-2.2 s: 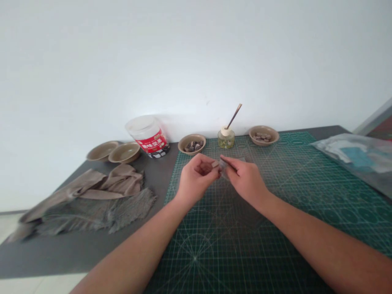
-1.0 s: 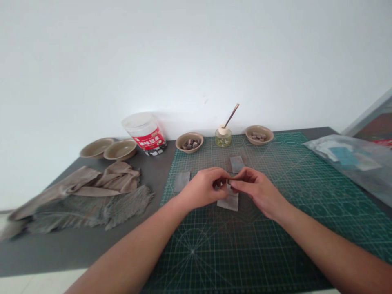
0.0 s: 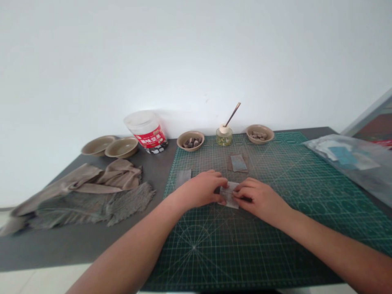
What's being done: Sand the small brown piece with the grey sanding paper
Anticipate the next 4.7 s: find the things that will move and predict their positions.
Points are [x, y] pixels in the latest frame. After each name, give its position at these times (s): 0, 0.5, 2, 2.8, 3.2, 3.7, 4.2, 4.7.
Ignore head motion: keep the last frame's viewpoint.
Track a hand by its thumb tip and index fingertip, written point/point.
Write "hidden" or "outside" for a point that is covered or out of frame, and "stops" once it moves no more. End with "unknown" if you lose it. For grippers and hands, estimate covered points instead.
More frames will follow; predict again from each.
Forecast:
small brown piece: [235, 194] [234, 195] [233, 188] [232, 198] [234, 186] [239, 183] [250, 175] [246, 183]
grey sanding paper: [228, 195] [228, 195] [228, 195] [228, 195] [228, 195] [228, 195] [225, 178] [203, 161]
left hand: [224, 204]/[226, 192] [224, 205]/[226, 190] [225, 205]/[226, 190] [225, 205]/[226, 190] [224, 205]/[226, 190] [225, 204]/[226, 183] [224, 188]/[230, 183] [200, 163]/[204, 162]
right hand: [232, 200]/[233, 203] [232, 201]/[234, 204] [234, 194]/[237, 198] [234, 201]/[236, 204] [234, 195]/[236, 197] [242, 187]/[239, 182] [250, 178]/[250, 171] [249, 189]/[241, 181]

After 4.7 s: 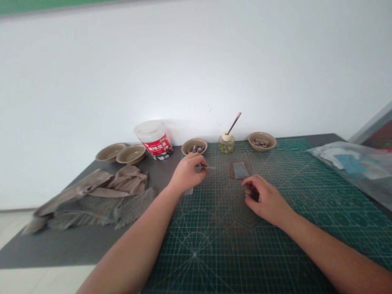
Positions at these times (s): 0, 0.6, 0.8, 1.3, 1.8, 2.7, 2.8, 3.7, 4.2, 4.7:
small brown piece: [248, 191] [247, 193] [247, 191] [203, 170] [158, 175] [235, 172] [240, 172] [232, 172] stops
grey sanding paper: [189, 190] [189, 190] [189, 190] [189, 190] [178, 191] [238, 163] [240, 163] [241, 170] stops
left hand: [202, 170]/[206, 169] [201, 175]/[202, 173] [210, 180]/[206, 173] [204, 181]/[203, 176] [163, 177]/[159, 175] [238, 175]/[232, 176] [245, 176]/[238, 178] [235, 177]/[230, 174] stops
right hand: [251, 197]/[243, 188] [250, 198]/[241, 188] [249, 196]/[243, 186] [203, 173]/[210, 161] [174, 197]/[180, 183] [242, 165]/[243, 167] [242, 168]/[245, 170] [237, 174]/[233, 175] stops

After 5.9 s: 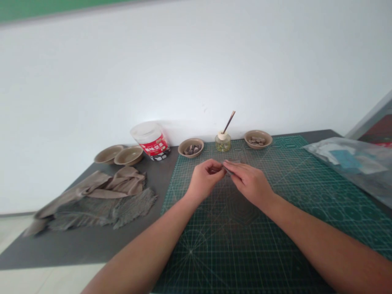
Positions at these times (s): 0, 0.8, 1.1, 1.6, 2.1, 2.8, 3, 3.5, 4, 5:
grey sanding paper: [232, 171] [228, 171] [233, 163] [228, 171] [236, 164] [227, 172] stops
left hand: [226, 171]/[223, 171] [226, 169]/[222, 171] [226, 168]/[222, 167] [226, 170]/[221, 173] [224, 166]/[222, 159] [224, 170]/[221, 173] [226, 169]/[222, 173] [226, 170]/[222, 172] [225, 170]/[220, 172] [227, 169]/[219, 173]
right hand: [232, 174]/[221, 164] [234, 174]/[221, 164] [237, 169]/[230, 156] [234, 176]/[220, 164] [238, 166]/[229, 158] [232, 176]/[219, 164] stops

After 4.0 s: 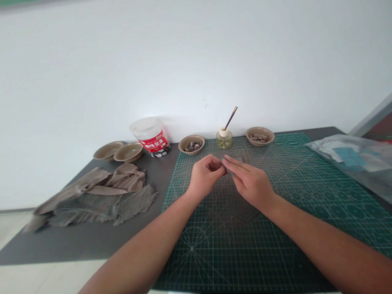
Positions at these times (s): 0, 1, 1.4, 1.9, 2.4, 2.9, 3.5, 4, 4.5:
small brown piece: [222, 164] [223, 163] [224, 160] [222, 164] [220, 161] [237, 180] [241, 182] [241, 183] [240, 195]
grey sanding paper: [231, 167] [230, 167] [234, 165] [229, 168] [236, 190] [240, 200] [240, 200] [240, 200] [236, 201]
left hand: [226, 167]/[221, 169] [228, 166]/[220, 169] [229, 164]/[220, 167] [227, 167]/[220, 170] [224, 165]/[221, 162] [237, 184]/[238, 181] [240, 191]/[243, 183] [242, 191]/[241, 183] [234, 203]/[234, 191]
right hand: [237, 172]/[223, 160] [236, 172]/[223, 159] [240, 168]/[227, 155] [237, 172]/[222, 160] [239, 186]/[238, 173] [242, 183]/[240, 177] [244, 187]/[242, 181] [244, 186]/[241, 182] [240, 201]/[240, 198]

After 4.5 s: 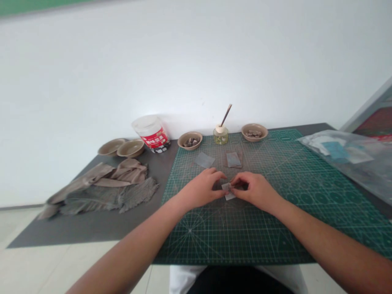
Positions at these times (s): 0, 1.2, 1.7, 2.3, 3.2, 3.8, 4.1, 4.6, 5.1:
small brown piece: [233, 185] [239, 184] [229, 190] [228, 187] [224, 190] [234, 185] [234, 187] [231, 186] [231, 186]
left hand: [227, 192]/[228, 181] [228, 199]/[226, 190] stops
right hand: [232, 191]/[233, 188] [240, 189]/[241, 193] [234, 195]/[232, 198] [231, 195]/[230, 196] [229, 197]/[226, 196] [232, 192]/[229, 190] [233, 193]/[230, 191] stops

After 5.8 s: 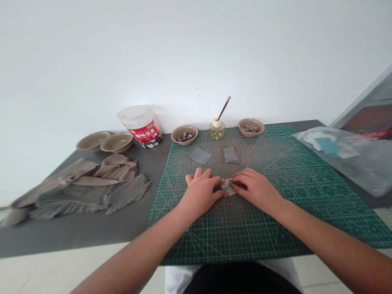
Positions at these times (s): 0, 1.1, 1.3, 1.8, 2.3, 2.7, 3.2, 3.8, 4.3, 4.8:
small brown piece: [231, 180] [228, 184] [231, 181] [217, 174] [213, 173] [212, 175] [213, 170] stops
grey sanding paper: [228, 188] [225, 188] [228, 187] [231, 187] [240, 169] [243, 168] [231, 170] [227, 170] stops
left hand: [228, 195]/[223, 186] [227, 195]/[222, 186] [227, 196]/[222, 186] [216, 178]/[217, 176] [213, 179]/[217, 173] [214, 180]/[217, 174] [217, 177]/[213, 169] [215, 176]/[215, 172] [216, 175]/[214, 172] [214, 174]/[211, 173]
right hand: [234, 187]/[232, 187] [234, 190]/[231, 190] [232, 189]/[230, 189] [229, 191]/[223, 171] [235, 173]/[237, 173] [240, 173]/[242, 175] [226, 172]/[225, 170] [223, 173]/[216, 170] stops

